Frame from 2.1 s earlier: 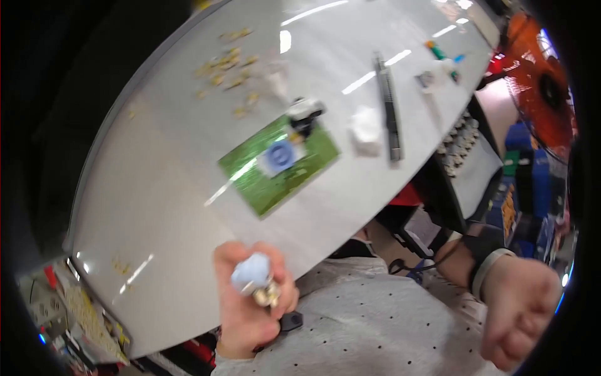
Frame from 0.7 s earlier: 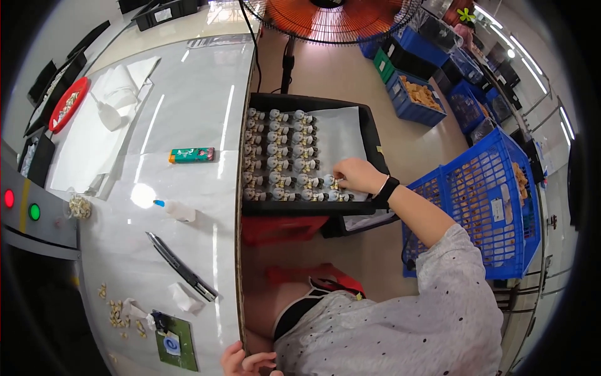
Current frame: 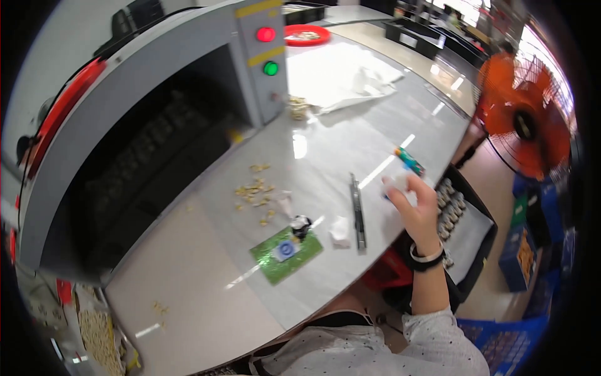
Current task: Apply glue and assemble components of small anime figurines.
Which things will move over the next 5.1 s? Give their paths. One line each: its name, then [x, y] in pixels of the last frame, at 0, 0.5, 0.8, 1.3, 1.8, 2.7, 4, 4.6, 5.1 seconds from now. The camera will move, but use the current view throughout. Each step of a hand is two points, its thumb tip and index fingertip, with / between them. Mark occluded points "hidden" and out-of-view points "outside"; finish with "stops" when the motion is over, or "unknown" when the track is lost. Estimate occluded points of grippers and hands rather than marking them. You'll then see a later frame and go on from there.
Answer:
blue-haired elf figurine: hidden hidden [116, 186] [114, 315] [237, 353] [250, 321] [239, 321] [240, 325] [243, 325]
white glue bottle with blue nozzle: [397, 185] [332, 264] [332, 269] [337, 277] [336, 274] [324, 315] [411, 167] [386, 179] [386, 179]
left hand: outside [94, 208]/[95, 199] [121, 199]/[115, 187] [131, 321]/[110, 300] [253, 371]/[242, 330] [263, 347]/[243, 301] [233, 338]/[240, 307] [224, 346]/[233, 321] [223, 343]/[221, 311]
right hand: [390, 196]/[393, 180] [330, 273]/[322, 263] [328, 280]/[324, 268] [331, 286]/[329, 271] [327, 289]/[319, 271] [342, 336]/[317, 302] [402, 175]/[410, 153] [366, 210]/[370, 195] [356, 219]/[345, 201]

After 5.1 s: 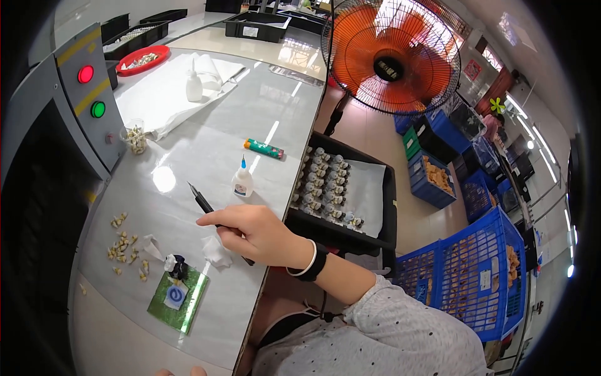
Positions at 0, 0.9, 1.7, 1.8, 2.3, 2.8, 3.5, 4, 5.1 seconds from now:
blue-haired elf figurine: outside outside outside outside outside [234, 373] [234, 369] [235, 367] [247, 372]
black utility knife: [220, 224] [230, 335] [249, 345] [251, 343] [247, 339] [249, 336] [256, 336] [256, 336] [230, 218]
left hand: outside outside/[183, 374] outside/[223, 366] outside/[228, 362] outside/[238, 358] outside/[237, 354] outside/[228, 353] outside/[228, 352] outside
right hand: [227, 232]/[208, 219] [253, 354]/[215, 321] [241, 369]/[241, 362] [242, 370]/[243, 361] [241, 371]/[245, 359] [243, 365]/[247, 356] [247, 356]/[251, 347] [253, 358]/[251, 349] outside/[217, 374]

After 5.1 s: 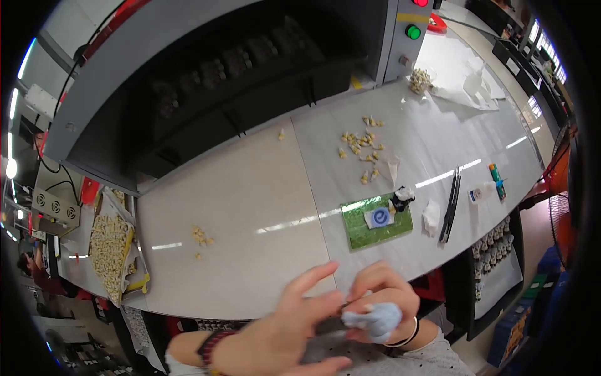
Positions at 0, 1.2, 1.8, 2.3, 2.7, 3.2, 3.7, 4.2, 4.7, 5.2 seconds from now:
blue-haired elf figurine: [374, 321] [439, 251] [482, 280] hidden hidden hidden hidden hidden hidden hidden
blue-haired elf figurine: [166, 99] hidden hidden hidden [385, 289] [345, 263] [339, 257] [337, 257] [328, 255] [338, 264]
white glue bottle with blue nozzle: [482, 192] [482, 192] [482, 192] [482, 192] [481, 189] [439, 273] [407, 312] [401, 321] [501, 208] [490, 191]
left hand: [323, 327]/[319, 282] [245, 334]/[254, 311] [283, 352]/[290, 335] [270, 352]/[311, 340] [335, 316]/[371, 272] [326, 310]/[344, 266] [334, 312]/[328, 256] [334, 311]/[326, 260] [316, 310]/[326, 261] [323, 318]/[319, 270]
right hand: [345, 334]/[353, 302] [431, 270]/[438, 251] [481, 287]/[485, 285] [495, 280]/[502, 274] [477, 192]/[475, 187] [461, 290]/[439, 245] [402, 354]/[401, 296] [386, 357]/[392, 307] [507, 209]/[520, 195] [453, 207]/[462, 187]

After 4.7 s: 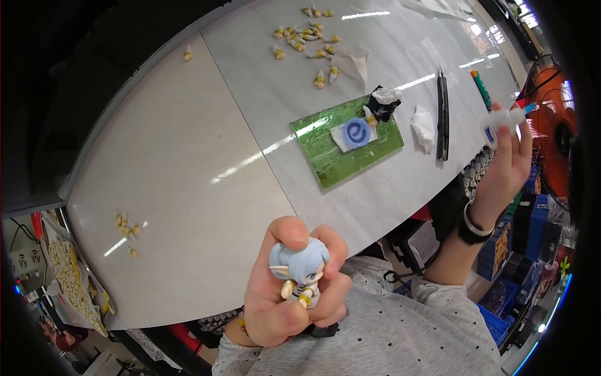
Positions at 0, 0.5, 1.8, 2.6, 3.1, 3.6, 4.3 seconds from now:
blue-haired elf figurine: [300, 269] [300, 275] [346, 285] [359, 288] [360, 286] [359, 287] [360, 281]
white glue bottle with blue nozzle: [502, 123] [485, 101] stops
black utility knife: [441, 115] [441, 115] [439, 274] [449, 267] [454, 267] [452, 273] [448, 282]
left hand: [301, 322]/[293, 231] [316, 323]/[287, 246] [370, 318]/[363, 253] [377, 322]/[385, 264] [372, 332]/[378, 264] [377, 324]/[383, 265] [377, 327]/[374, 256]
right hand: [514, 126]/[520, 112] [446, 118]/[453, 93] [420, 284]/[423, 274] [414, 280]/[429, 276] [410, 282]/[429, 277] unknown

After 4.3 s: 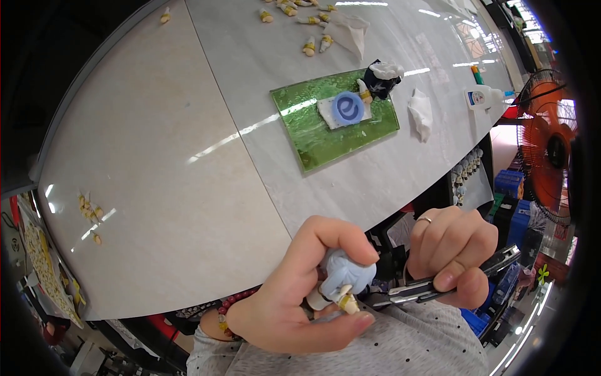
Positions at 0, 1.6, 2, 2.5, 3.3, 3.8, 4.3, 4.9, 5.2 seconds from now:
blue-haired elf figurine: [344, 280] [346, 283] [345, 283] [344, 282] [342, 282] [340, 290] [328, 283] [312, 326] [331, 320]
black utility knife: [443, 284] hidden hidden [449, 267] [446, 268] [444, 285] [466, 256] [449, 91] [449, 91]
left hand: [362, 330]/[362, 253] [350, 331]/[367, 257] [350, 334]/[364, 258] [349, 332]/[365, 259] [347, 331]/[359, 258] [349, 331]/[371, 258] [336, 341]/[344, 246] [333, 357]/[315, 273] outside/[343, 271]

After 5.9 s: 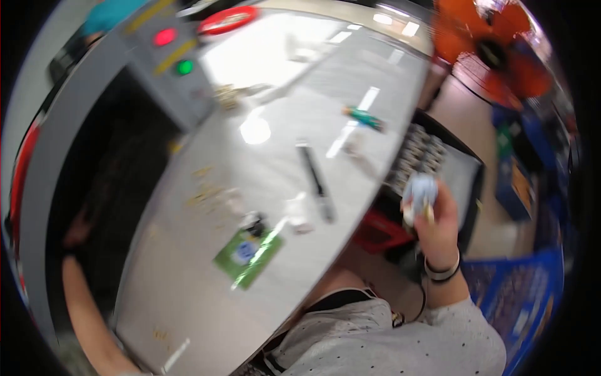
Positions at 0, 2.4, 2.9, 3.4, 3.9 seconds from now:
blue-haired elf figurine: hidden [247, 315] [240, 312] [233, 313] [229, 316]
white glue bottle with blue nozzle: [356, 146] [248, 291] [264, 316] [286, 324] [367, 140]
left hand: [114, 196]/[110, 185] [240, 334]/[252, 296] [256, 335]/[230, 300] [242, 338]/[228, 303] [220, 334]/[232, 300]
right hand: [423, 217]/[430, 199] [315, 294]/[306, 259] [311, 358]/[289, 309] [328, 360]/[310, 322] [386, 127]/[393, 108]

